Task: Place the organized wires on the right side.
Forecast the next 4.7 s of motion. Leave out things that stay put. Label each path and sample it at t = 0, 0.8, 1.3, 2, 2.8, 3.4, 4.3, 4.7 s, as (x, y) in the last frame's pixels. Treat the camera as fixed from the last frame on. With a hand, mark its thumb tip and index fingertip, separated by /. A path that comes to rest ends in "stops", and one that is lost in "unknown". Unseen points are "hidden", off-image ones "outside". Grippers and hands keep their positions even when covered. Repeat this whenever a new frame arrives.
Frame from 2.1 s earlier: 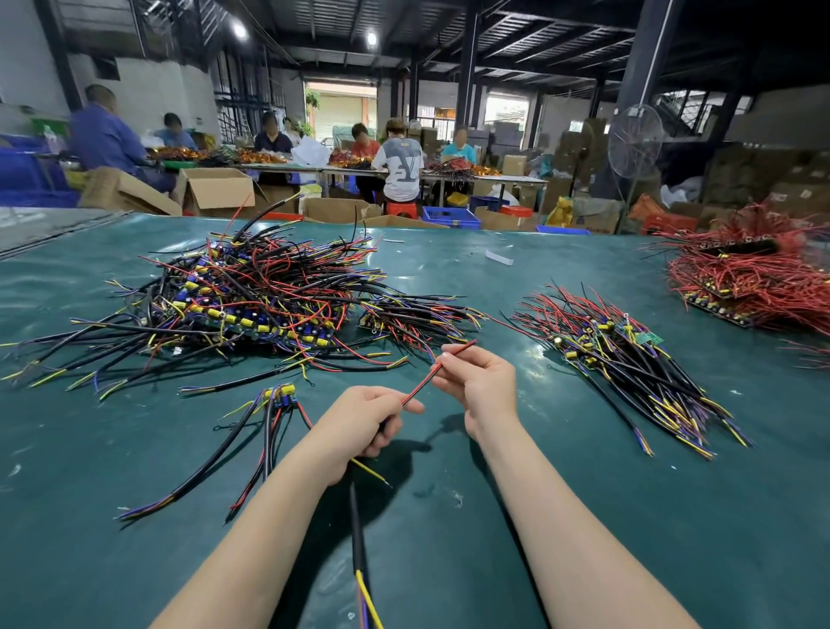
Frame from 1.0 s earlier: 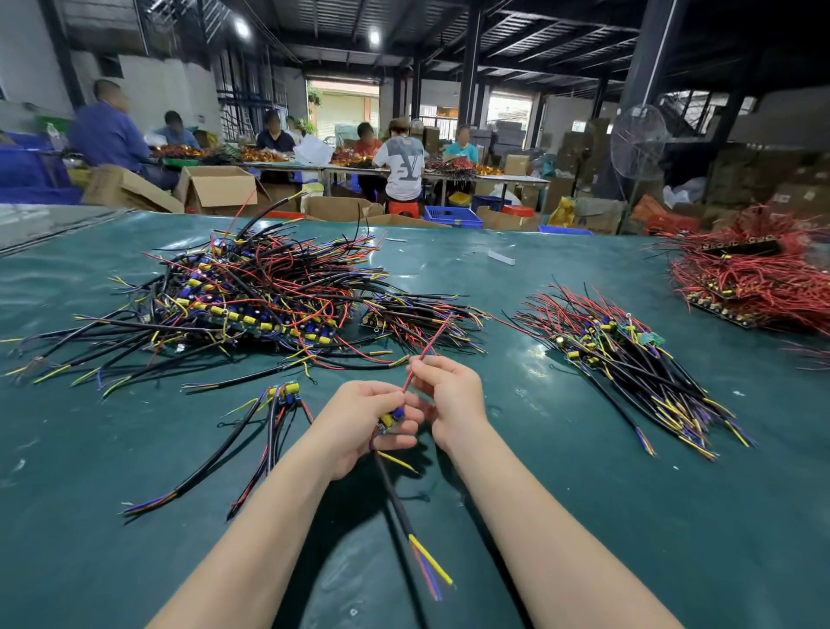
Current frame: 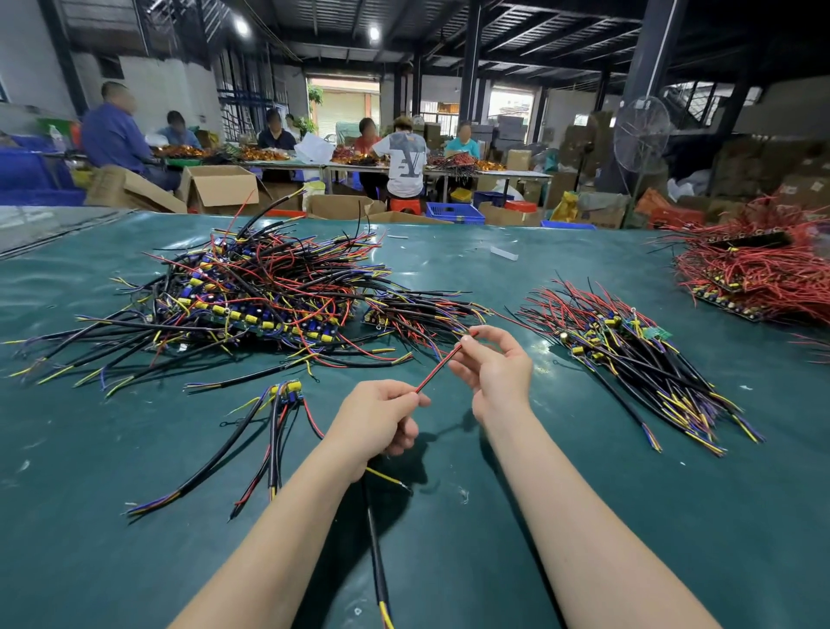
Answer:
wire assembly with small circuit board: (393, 421) (327, 365) (332, 365) (327, 344) (353, 361) (320, 367) (282, 358) (245, 363)
left hand: (413, 392)/(431, 401) (314, 336)/(324, 333) (324, 337)/(327, 340) (317, 317)/(339, 330) (339, 330)/(328, 326) (338, 360)/(344, 360) (292, 331)/(295, 332) (252, 347)/(238, 341)
right hand: (459, 339)/(469, 332) (356, 380)/(381, 410) (359, 401)/(353, 407) (370, 358)/(344, 365) (371, 379)/(376, 395) (355, 381)/(346, 396) (342, 393)/(326, 404) (331, 412)/(319, 431)

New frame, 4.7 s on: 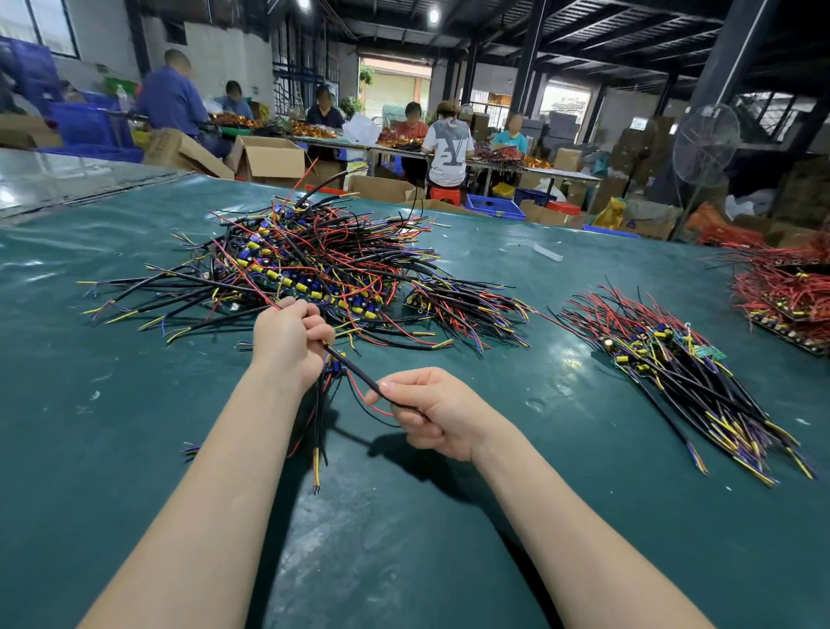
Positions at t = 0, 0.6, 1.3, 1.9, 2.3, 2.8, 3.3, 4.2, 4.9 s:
wire assembly with small circuit board: (301, 328) (280, 325) (288, 319) (277, 330) (268, 326) (271, 326) (324, 327) (446, 366) (463, 377)
left hand: (305, 314)/(295, 306) (283, 315)/(278, 302) (301, 321)/(298, 304) (290, 325)/(287, 307) (278, 316)/(270, 309) (280, 317)/(274, 307) (338, 326)/(333, 300) (441, 384)/(457, 387) (455, 392)/(467, 392)
right hand: (377, 386)/(366, 402) (413, 376)/(410, 400) (411, 364)/(421, 385) (385, 385)/(393, 410) (382, 372)/(409, 400) (388, 375)/(411, 401) (390, 467)/(408, 480) (448, 346)/(449, 350) (475, 358)/(477, 351)

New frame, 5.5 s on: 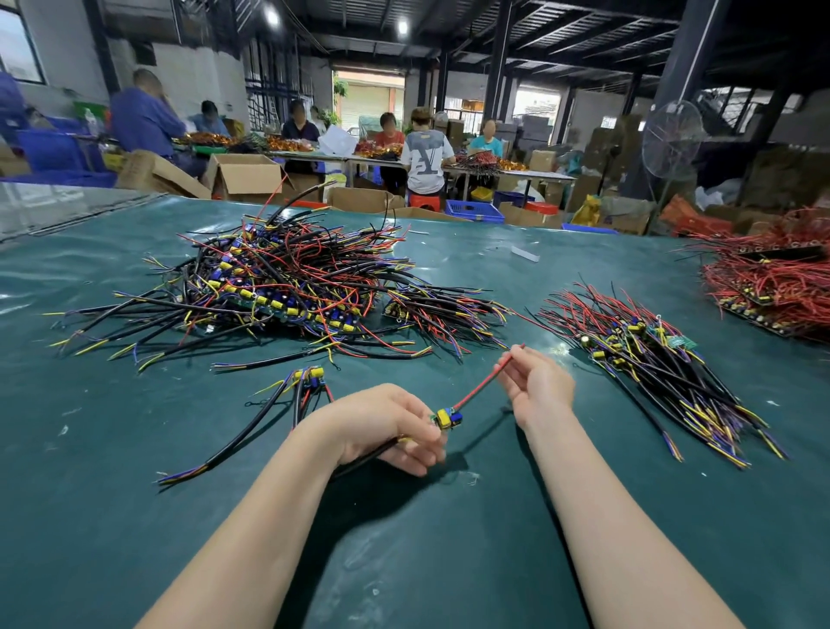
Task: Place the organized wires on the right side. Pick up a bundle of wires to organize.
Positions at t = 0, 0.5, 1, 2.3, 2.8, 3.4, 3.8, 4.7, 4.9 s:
wire assembly with small circuit board: (447, 418) (431, 362) (363, 340) (280, 345) (303, 337) (489, 302) (626, 328) hidden hidden
wire assembly with small circuit board: (315, 376) (315, 376) (315, 376) (315, 376) (315, 376) (315, 376) (315, 376) (385, 392) (409, 385)
wire assembly with small circuit board: (298, 376) (298, 376) (298, 376) (298, 376) (298, 376) (298, 376) (298, 376) (369, 393) (397, 385)
left hand: (437, 439)/(441, 447) (439, 390)/(433, 390) (380, 342)/(373, 346) (305, 335)/(286, 342) (325, 326)/(300, 336) (409, 344)/(409, 357) (412, 359)/(413, 366) (388, 403)/(379, 358) (423, 395)/(423, 345)
right hand: (507, 352)/(516, 348) (538, 329)/(511, 335) (394, 373)/(392, 377) (426, 401)/(420, 413) (471, 323)/(477, 347) (509, 329)/(504, 336) (645, 337)/(642, 334) (399, 394)/(397, 388) (418, 384)/(411, 382)

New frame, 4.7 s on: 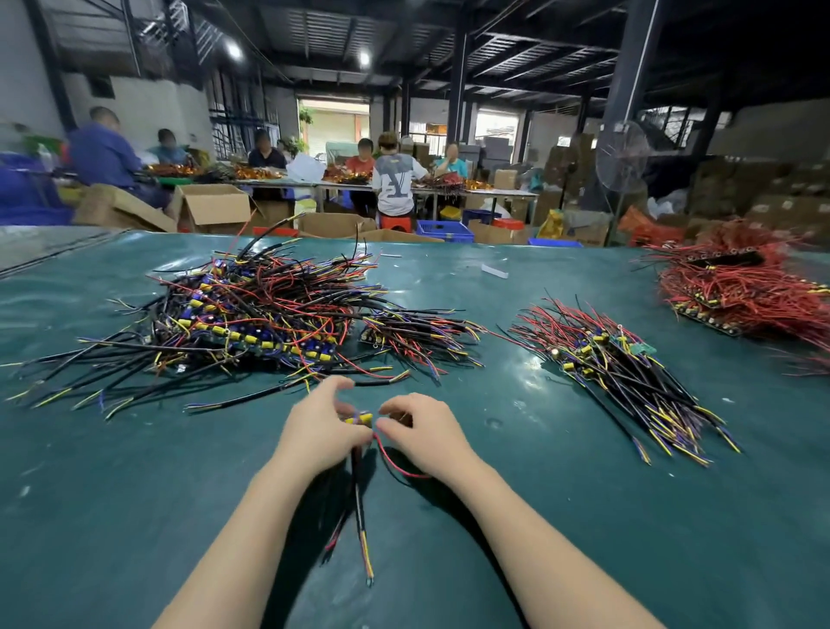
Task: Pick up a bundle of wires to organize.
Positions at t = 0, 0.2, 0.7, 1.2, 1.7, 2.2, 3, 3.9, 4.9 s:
wire assembly with small circuit board: (364, 420) (387, 411) (394, 411) (404, 385) (430, 386) (400, 385) (409, 400) (410, 412) (401, 448)
wire assembly with small circuit board: (349, 421) (376, 412) (379, 413) (367, 384) (281, 399) stops
left hand: (368, 430)/(357, 385) (403, 420)/(399, 370) (392, 398)/(398, 404) (366, 367)/(372, 369) (378, 374)/(385, 379) (395, 378)/(396, 390) (418, 400)/(406, 400) (414, 389)/(411, 409) (398, 437)/(425, 425)
right hand: (379, 421)/(376, 414) (397, 408)/(390, 408) (393, 405)/(393, 402) (402, 385)/(395, 379) (422, 373)/(421, 374) (414, 388)/(402, 375) (404, 388)/(408, 384) (406, 390)/(404, 396) (402, 396)/(407, 390)

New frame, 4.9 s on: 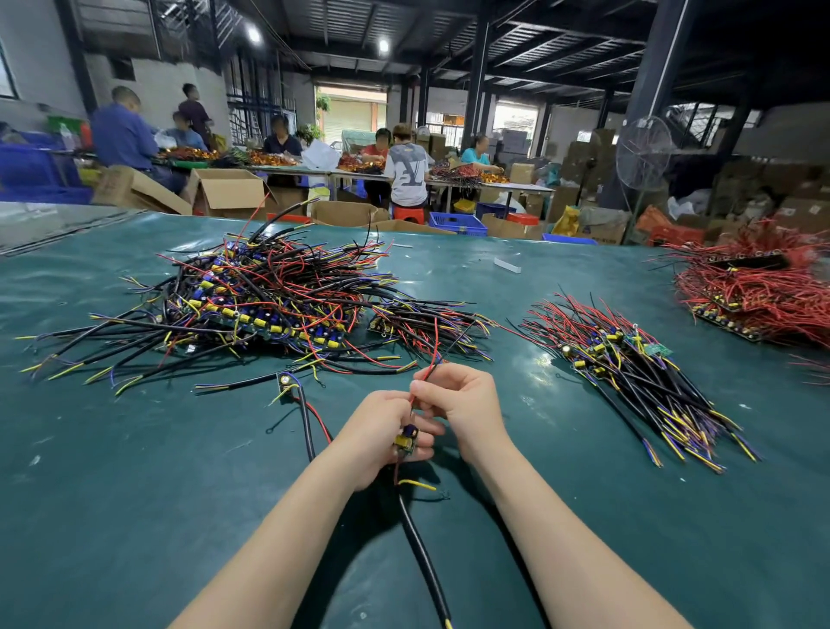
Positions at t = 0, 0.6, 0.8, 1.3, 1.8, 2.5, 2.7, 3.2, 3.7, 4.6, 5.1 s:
wire assembly with small circuit board: (406, 438) (407, 432) (400, 431) (405, 434) (400, 436) (400, 434) (402, 435) (403, 435) (403, 437) (392, 426) (395, 429)
left hand: (403, 428)/(431, 417) (406, 420)/(434, 419) (406, 414)/(431, 416) (417, 411)/(435, 421) (416, 416)/(430, 428) (408, 412)/(431, 420) (410, 412)/(433, 420) (417, 414)/(429, 424) (417, 417)/(430, 428) (405, 401)/(420, 414) (409, 408)/(424, 419)
right hand: (409, 387)/(414, 381) (433, 371)/(442, 370) (424, 383)/(418, 379) (448, 362)/(452, 360) (445, 369)/(448, 365) (447, 368)/(447, 369) (426, 376)/(431, 378) (444, 364)/(448, 361) (460, 361)/(468, 360) (454, 360)/(446, 364) (423, 376)/(418, 376)

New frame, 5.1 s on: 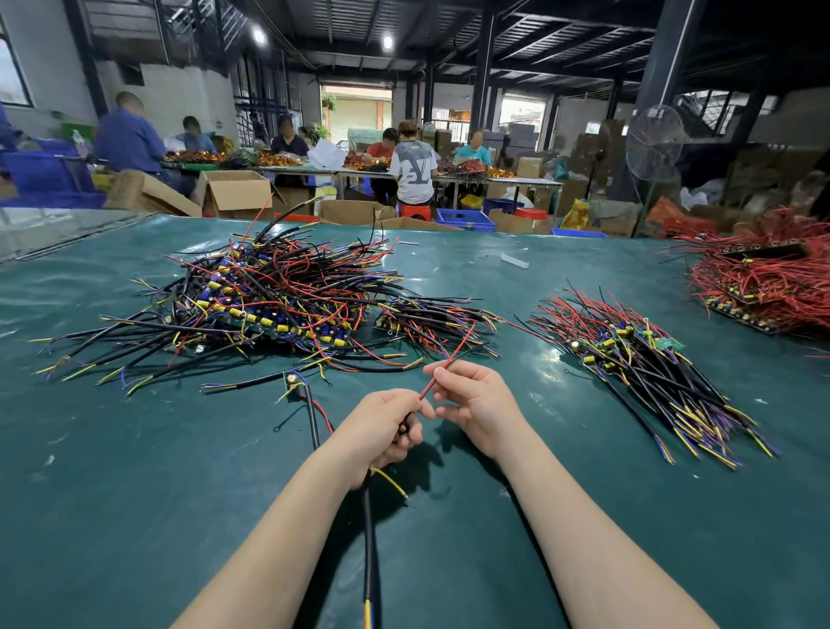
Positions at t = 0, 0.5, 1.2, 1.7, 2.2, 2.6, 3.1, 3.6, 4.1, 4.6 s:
wire assembly with small circuit board: (402, 427) (394, 428) (400, 427) (397, 432) (393, 429) (398, 433) (389, 425) (395, 426) (392, 428) (384, 420)
left hand: (416, 405)/(431, 416) (417, 405)/(429, 417) (423, 406)/(432, 417) (413, 410)/(430, 427) (407, 405)/(432, 414) (414, 408)/(432, 423) (419, 391)/(424, 420) (425, 398)/(425, 425) (409, 407)/(428, 423) (404, 391)/(414, 412)
right hand: (429, 374)/(425, 373) (444, 372)/(442, 364) (457, 354)/(456, 356) (468, 359)/(477, 358) (481, 349)/(476, 350) (490, 345)/(481, 362) (479, 337)/(465, 335) (464, 348)/(463, 345) (487, 346)/(482, 347) (467, 336)/(431, 358)

